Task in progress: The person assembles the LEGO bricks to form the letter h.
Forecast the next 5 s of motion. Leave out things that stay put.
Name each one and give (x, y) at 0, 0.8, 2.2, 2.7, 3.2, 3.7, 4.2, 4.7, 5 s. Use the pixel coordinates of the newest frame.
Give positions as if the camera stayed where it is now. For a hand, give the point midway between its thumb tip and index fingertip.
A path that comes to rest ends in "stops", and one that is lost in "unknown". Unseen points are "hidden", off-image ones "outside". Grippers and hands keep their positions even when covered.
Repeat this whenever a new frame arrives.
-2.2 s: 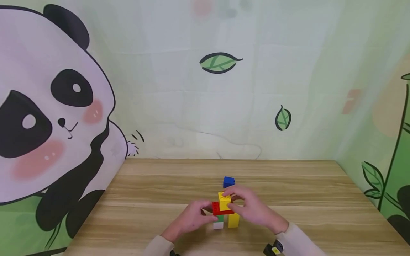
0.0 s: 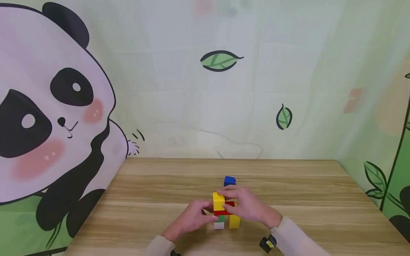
right hand: (215, 194) (216, 195) (216, 195) (221, 188) (229, 182) (229, 178) (228, 176) stops

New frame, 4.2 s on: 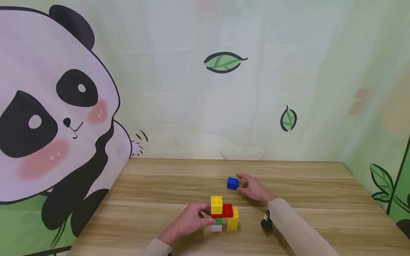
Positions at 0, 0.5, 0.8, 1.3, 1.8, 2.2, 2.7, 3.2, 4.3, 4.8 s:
blue square brick: (233, 183) (233, 183) (233, 183) (237, 188) (242, 189) (242, 189) (241, 186) (237, 187) (227, 191) (225, 192)
right hand: (231, 178) (229, 177) (229, 178) (234, 182) (238, 183) (238, 183) (237, 180) (232, 180) (222, 185) (219, 186)

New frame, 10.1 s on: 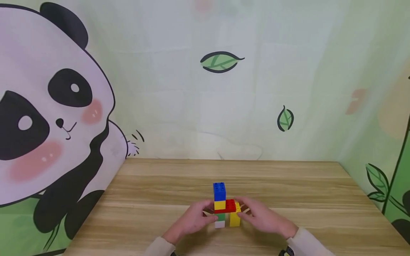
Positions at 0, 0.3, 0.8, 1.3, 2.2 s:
small yellow square brick: (220, 205) (219, 194) (218, 187) stops
blue square brick: (220, 191) (218, 181) (217, 174) (217, 174) (218, 178)
red, green, white and yellow brick arch: (227, 214) (227, 210) (226, 207) stops
left hand: (217, 204) (216, 200) (215, 196) (216, 197) (218, 198)

